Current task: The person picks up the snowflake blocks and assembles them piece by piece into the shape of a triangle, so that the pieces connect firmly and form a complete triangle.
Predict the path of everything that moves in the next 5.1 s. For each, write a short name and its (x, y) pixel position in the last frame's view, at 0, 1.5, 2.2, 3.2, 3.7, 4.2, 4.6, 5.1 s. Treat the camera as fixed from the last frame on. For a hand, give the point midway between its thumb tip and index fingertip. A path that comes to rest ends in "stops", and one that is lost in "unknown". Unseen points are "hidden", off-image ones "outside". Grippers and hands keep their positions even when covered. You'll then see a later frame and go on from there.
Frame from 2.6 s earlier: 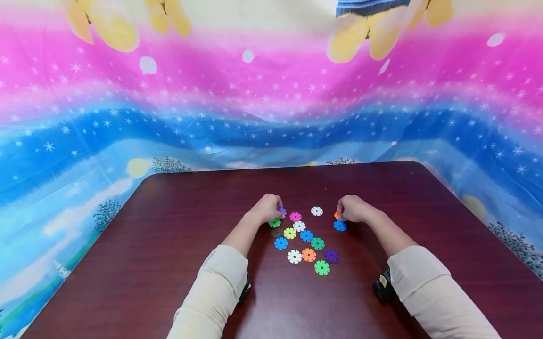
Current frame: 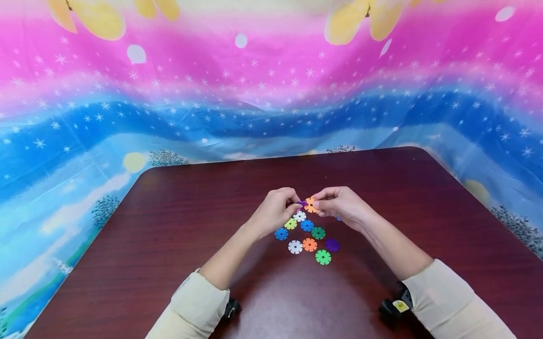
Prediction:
purple snowflake block: (302, 203) (293, 196) (294, 199) (296, 201) (294, 201) (287, 196) (285, 194) (284, 192)
orange snowflake block: (311, 204) (303, 198) (304, 202) (306, 204) (304, 204) (297, 197) (295, 195) (293, 193)
blue snowflake block: (339, 218) (340, 216) (332, 205) (317, 203) (315, 204) (308, 196) (307, 193) (305, 190)
left hand: (303, 208) (295, 200) (297, 204) (299, 207) (297, 206) (289, 200) (287, 198) (286, 196)
right hand: (315, 203) (345, 217) (339, 208) (323, 205) (321, 208) (324, 216) (330, 235) (335, 246)

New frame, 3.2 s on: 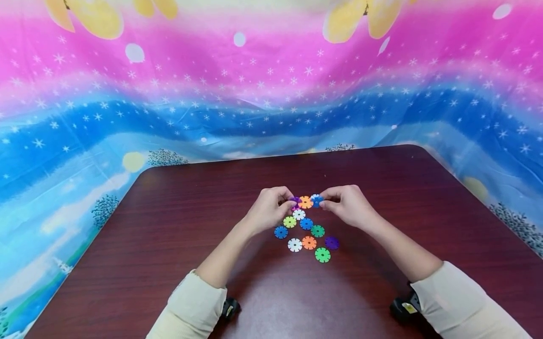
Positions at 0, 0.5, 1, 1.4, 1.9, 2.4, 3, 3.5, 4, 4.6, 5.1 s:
purple snowflake block: (295, 200) (293, 199) (286, 194) (285, 192) (283, 190) (282, 192) (283, 194) (286, 196) stops
orange snowflake block: (305, 202) (303, 202) (297, 195) (294, 193) (293, 191) (293, 193) (293, 195) (296, 197) stops
blue snowflake block: (316, 202) (314, 202) (308, 194) (306, 192) (304, 189) (304, 190) (304, 193) (308, 195) (310, 197) stops
purple snowflake block: (331, 243) (331, 243) (331, 243) (331, 243) (331, 243) (332, 243) (329, 231) (326, 203) (324, 199) stops
left hand: (298, 205) (296, 204) (289, 198) (287, 196) (285, 194) (285, 195) (285, 198) (288, 200) stops
right hand: (322, 203) (320, 207) (324, 214) (330, 233) (334, 244) (336, 245) (333, 229) (331, 203) (328, 200) stops

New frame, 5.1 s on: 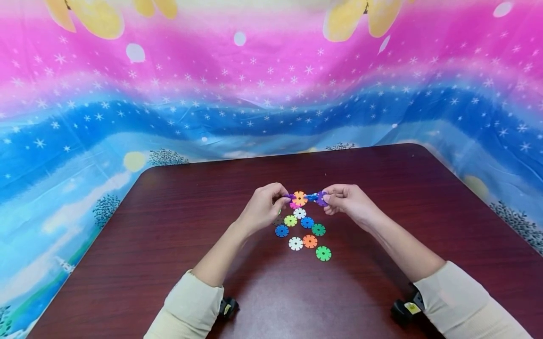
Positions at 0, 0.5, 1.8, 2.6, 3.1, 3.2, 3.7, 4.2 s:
orange snowflake block: (300, 198) (301, 199) (301, 198) (299, 193) (287, 201) (286, 201) (274, 199) (271, 200)
blue snowflake block: (311, 198) (314, 200) (313, 199) (312, 193) (297, 200) hidden hidden hidden
purple snowflake block: (322, 199) (322, 202) (321, 202) (321, 195) (308, 202) (306, 202) (295, 199) (293, 200)
left hand: (292, 201) (293, 199) (294, 200) (296, 192) (306, 203) (305, 203) (293, 202) (290, 202)
right hand: (326, 198) (325, 201) (324, 201) (325, 196) (310, 201) (309, 200) (319, 190) (321, 198)

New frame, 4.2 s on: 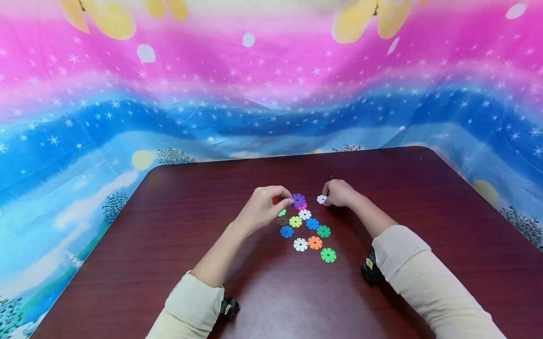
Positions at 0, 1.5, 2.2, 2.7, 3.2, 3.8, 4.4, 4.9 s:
purple snowflake block: hidden hidden hidden (278, 175) (279, 154) (284, 150) (288, 151) (287, 155)
orange snowflake block: (277, 200) (279, 200) (280, 200) (290, 179) (287, 162) (285, 158) (289, 160) (288, 164)
blue snowflake block: hidden hidden hidden (301, 181) (294, 172) (287, 169) stops
purple snowflake block: (299, 201) (301, 202) (302, 202) (311, 186) (299, 182) (291, 180) stops
white snowflake block: (322, 200) (317, 199) (314, 200) (321, 190) (307, 190) (294, 190) stops
left hand: (295, 203) (298, 204) (300, 203) (277, 174) (305, 190) (294, 188) stops
right hand: (327, 199) (322, 199) (319, 201) (327, 191) (312, 194) (321, 208) (326, 230) (330, 224)

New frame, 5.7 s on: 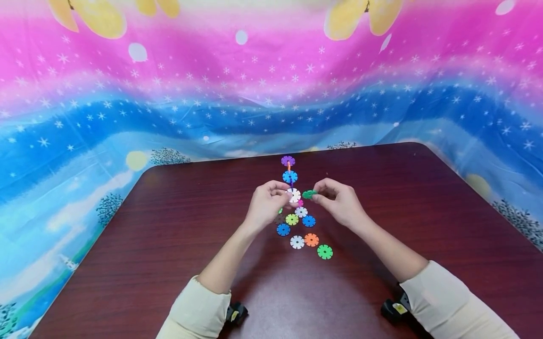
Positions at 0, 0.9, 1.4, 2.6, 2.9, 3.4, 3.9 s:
purple snowflake block: (288, 161) (290, 160) (285, 162) (270, 161) (270, 161) (274, 162) (280, 165)
orange snowflake block: (289, 169) (291, 168) (286, 169) (271, 166) (272, 167) (276, 168) (281, 170)
blue snowflake block: (290, 177) (292, 178) (286, 178) (273, 174) (274, 175) (277, 177) (282, 179)
purple snowflake block: (292, 186) (294, 188) (288, 187) (275, 182) (276, 183) (280, 184) (284, 187)
white snowflake block: (294, 195) (296, 198) (291, 196) (279, 192) (279, 192) (283, 194) (287, 197)
dark green snowflake block: (309, 194) (305, 196) (301, 195) (288, 188) (289, 189) (293, 192) (297, 194)
orange snowflake block: (311, 240) (311, 240) (311, 240) (311, 239) (313, 239) (314, 220) (315, 200)
left hand: (294, 191) (296, 196) (291, 193) (279, 188) (279, 189) (283, 191) (287, 193)
right hand: (315, 195) (310, 198) (309, 201) (314, 242) (318, 237) (319, 217) (322, 197)

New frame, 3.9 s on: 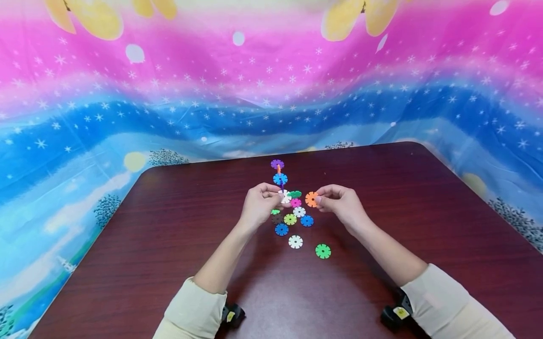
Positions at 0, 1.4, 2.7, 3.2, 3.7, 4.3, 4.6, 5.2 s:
purple snowflake block: (277, 165) (283, 161) (275, 159) (270, 157) (271, 158) (272, 160) (273, 161) (277, 165)
orange snowflake block: (312, 200) (311, 198) (301, 193) (296, 190) (297, 190) (297, 193) (298, 194) (301, 197)
light green snowflake block: (322, 251) (322, 251) (322, 251) (322, 251) (322, 251) (317, 222) (316, 211) (316, 200)
right hand: (319, 197) (316, 196) (315, 221) (324, 253) (325, 253) (323, 222) (323, 211) (324, 203)

